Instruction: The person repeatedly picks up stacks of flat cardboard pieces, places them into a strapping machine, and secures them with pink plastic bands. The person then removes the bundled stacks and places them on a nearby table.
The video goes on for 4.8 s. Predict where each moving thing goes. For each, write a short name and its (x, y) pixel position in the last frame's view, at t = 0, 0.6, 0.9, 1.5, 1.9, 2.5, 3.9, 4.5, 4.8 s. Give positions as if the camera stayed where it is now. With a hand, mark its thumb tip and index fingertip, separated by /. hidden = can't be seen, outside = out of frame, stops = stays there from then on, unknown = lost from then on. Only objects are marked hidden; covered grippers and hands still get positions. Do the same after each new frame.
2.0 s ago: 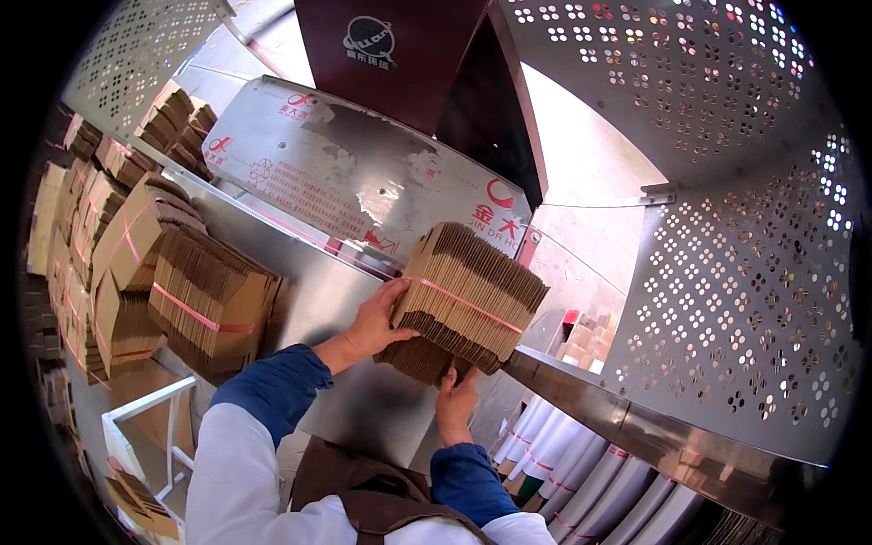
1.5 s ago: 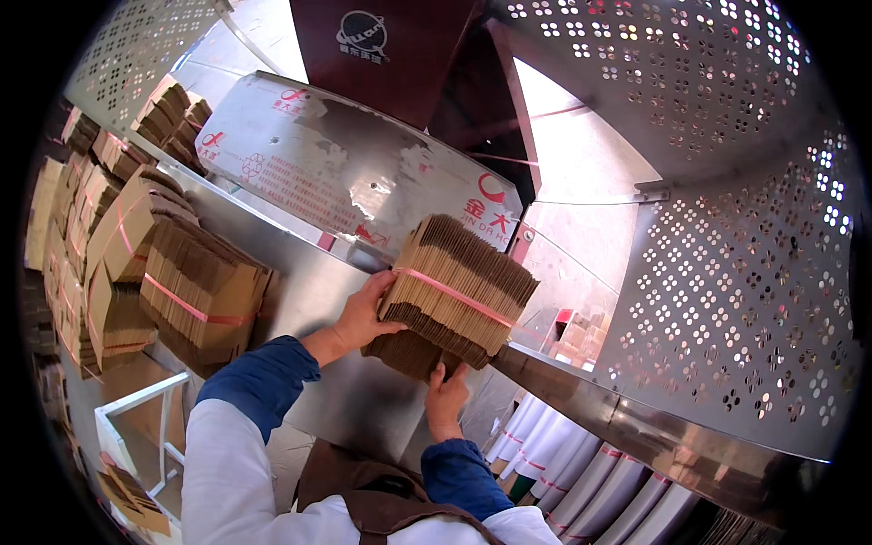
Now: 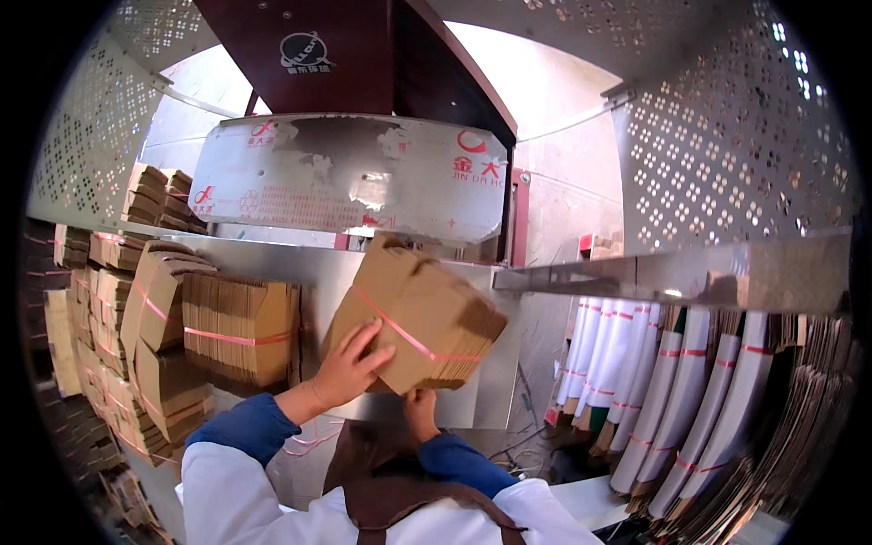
small strapped bundle of flat cardboard: (413, 316) (442, 315) (442, 315) (442, 315) (442, 315) (442, 315) (421, 242) (432, 218) (436, 207)
small strapped bundle of flat cardboard: (243, 330) (243, 330) (256, 329) (287, 343) (331, 381) (333, 364) (317, 280) (338, 260) (344, 238)
left hand: (376, 368)/(391, 345) (268, 334)/(259, 305) (193, 278)/(194, 259) (225, 293)/(237, 264) (262, 375)/(264, 355) (279, 384)/(278, 368) (262, 279)/(266, 268) (283, 251)/(285, 239) (294, 224)/(293, 219)
right hand: (405, 382)/(411, 374) (392, 379)/(401, 365) (308, 415)/(322, 382) (360, 403)/(354, 399) (422, 404)/(404, 401) (430, 374)/(412, 372) (479, 290)/(484, 289) (449, 226)/(451, 196) (422, 263)/(414, 232)

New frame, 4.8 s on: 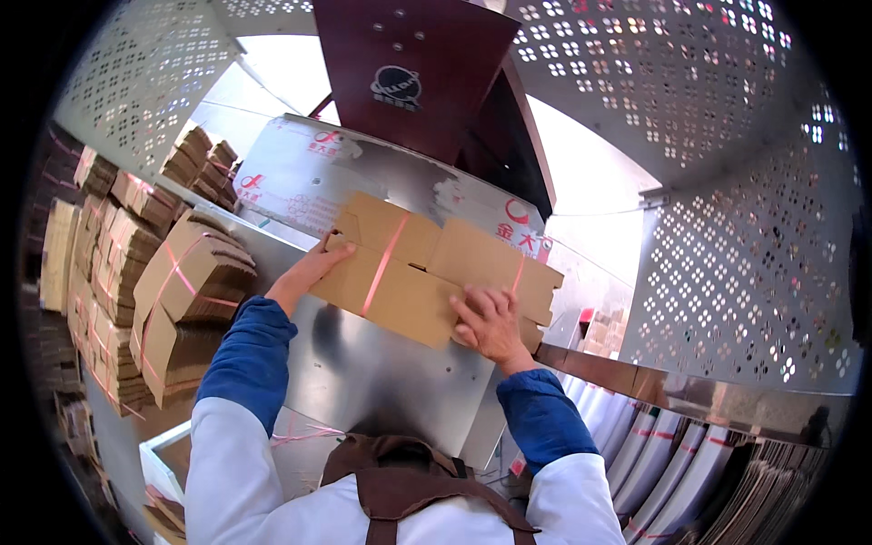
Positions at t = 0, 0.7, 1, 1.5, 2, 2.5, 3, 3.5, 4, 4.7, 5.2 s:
small strapped bundle of flat cardboard: (497, 283) (496, 286) (500, 283) (497, 281) (496, 277) (489, 290) (471, 312) (432, 311) (456, 328) (492, 303) (496, 305)
small strapped bundle of flat cardboard: (386, 268) (385, 278) (394, 269) (383, 265) (388, 267) (378, 273) (352, 300) (340, 385) (419, 419) (465, 400) (469, 402)
left hand: (351, 246)/(345, 237) (340, 259)/(345, 260) (345, 255)/(345, 257) (341, 248)/(345, 253) (346, 249)/(347, 253) (387, 191)/(383, 195) (444, 231)/(435, 254) (364, 314)/(374, 329) (411, 353)/(407, 338) (302, 341)/(287, 290) (172, 328)/(177, 307)
right hand: (462, 319)/(463, 291) (445, 344)/(444, 312) (447, 340)/(447, 309) (444, 335)/(444, 305) (448, 331)/(449, 302) (444, 341)/(446, 308) (431, 378)/(461, 362) (415, 410)/(440, 389) (473, 429)/(485, 412) (447, 428)/(468, 407) (200, 392)/(224, 364)

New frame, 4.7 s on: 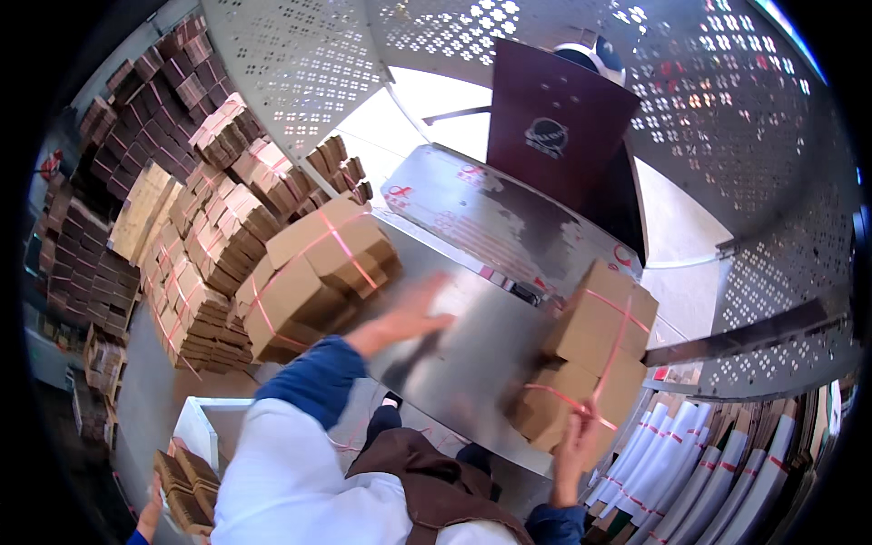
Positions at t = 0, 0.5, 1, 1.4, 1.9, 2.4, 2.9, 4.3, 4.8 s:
small strapped bundle of flat cardboard: (572, 406) (575, 408) (575, 408) (575, 408) (566, 409) (560, 420) (563, 419) (560, 423) (556, 416)
cross-strapped double bundle of cardboard: (313, 277) (328, 279) (481, 311) (506, 306) (513, 312) (522, 312) hidden (527, 309) (520, 312)
left hand: (450, 321)/(442, 276) (289, 291)/(296, 276) (443, 329)/(441, 314) (473, 323)/(463, 311) (522, 317)/(526, 277) (538, 335)/(543, 298) unknown
right hand: (566, 416)/(583, 401) (304, 356)/(337, 340) (473, 386)/(502, 373) (506, 382)/(530, 371) (593, 360)/(611, 338) (587, 364)/(607, 342) (586, 365)/(605, 344) (584, 365)/(605, 343) (614, 379)/(631, 369)

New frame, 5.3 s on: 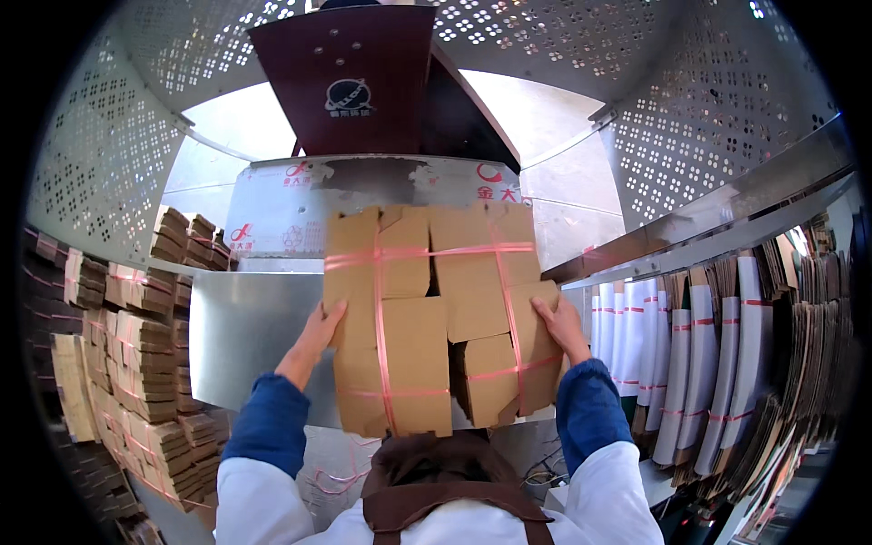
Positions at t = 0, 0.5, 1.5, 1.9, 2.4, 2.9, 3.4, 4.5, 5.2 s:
small strapped bundle of flat cardboard: (484, 266) (300, 374) (391, 357) (401, 356) (410, 365) (410, 362) (412, 366) (398, 363) (403, 374)
small strapped bundle of flat cardboard: (504, 368) (345, 278) (373, 251) (385, 247) (383, 257) (387, 258) (391, 261) (390, 250) (365, 277)
cross-strapped double bundle of cardboard: (386, 320) (410, 407) (494, 310) (507, 300) (502, 299) (502, 298) (507, 300) (506, 302) (477, 308)
left hand: (340, 305)/(339, 301) (308, 442)/(300, 423) (341, 310)/(333, 301) (398, 291)/(385, 252) (416, 300)/(402, 262) (419, 301)/(406, 263) (418, 305)/(407, 266) (348, 269)/(325, 251) (330, 353)/(349, 355)
right hand: (532, 299)/(542, 292) (396, 304)/(418, 262) (534, 313)/(546, 303) (500, 296)/(512, 267) (492, 303)/(503, 275) (496, 301)/(505, 274) (493, 304)/(504, 277) (563, 307)/(559, 302) (519, 319)/(504, 322)

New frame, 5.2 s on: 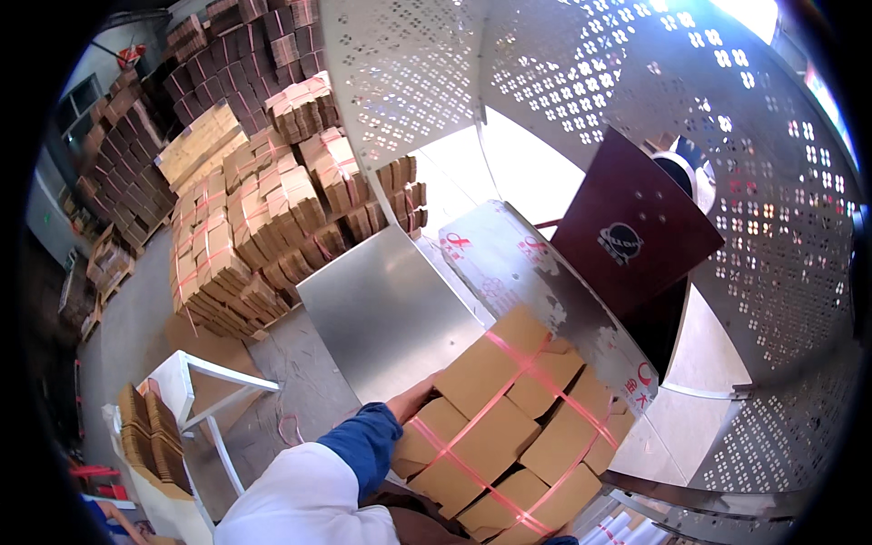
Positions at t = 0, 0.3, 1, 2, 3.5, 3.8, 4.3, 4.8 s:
small strapped bundle of flat cardboard: (461, 447) (375, 404) (251, 305) (342, 181) hidden hidden hidden hidden
small strapped bundle of flat cardboard: (507, 362) (417, 317) (256, 236) (314, 156) hidden hidden hidden hidden
cross-strapped double bundle of cardboard: (559, 456) (473, 410) (324, 261) (373, 134) hidden hidden hidden hidden
loose stack of flat cardboard pieces: (153, 439) (153, 439) hidden hidden (148, 433) (160, 443) (168, 458) (165, 460)
left hand: (438, 386)/(444, 398) (349, 341)/(364, 354) (221, 289)/(237, 296) (298, 185)/(311, 190) (160, 452)/(154, 476) (171, 468)/(161, 489) (175, 480)/(160, 497) (166, 474)/(161, 497)
right hand: (571, 487)/(558, 480) (518, 440)/(506, 434) (360, 250)/(358, 258) (409, 117)/(412, 127) (144, 364)/(148, 366) (139, 392)/(147, 398) (153, 420)/(147, 418) (139, 427)/(143, 431)

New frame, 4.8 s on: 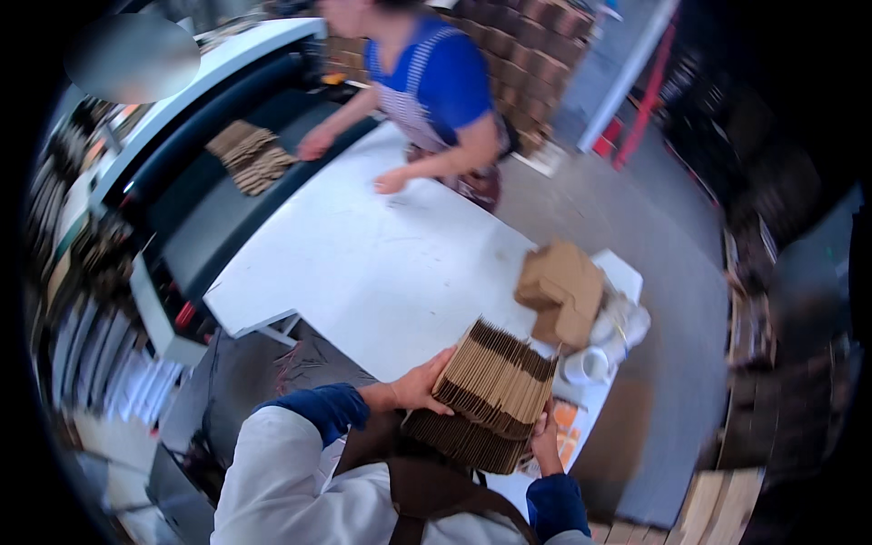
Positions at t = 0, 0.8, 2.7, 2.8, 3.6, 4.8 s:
loose stack of flat cardboard pieces: (484, 395) (214, 493) (191, 538) (190, 539) (173, 535) (179, 506)
left hand: (447, 412)/(451, 345) (195, 523)/(187, 503) (209, 541)/outside (206, 543)/outside (166, 519)/(169, 534) (193, 513)/(189, 516)
right hand: (542, 414)/(547, 390) (179, 425)/(207, 431) (168, 519)/(171, 513) (169, 519)/(172, 514) (141, 541)/(142, 542) outside

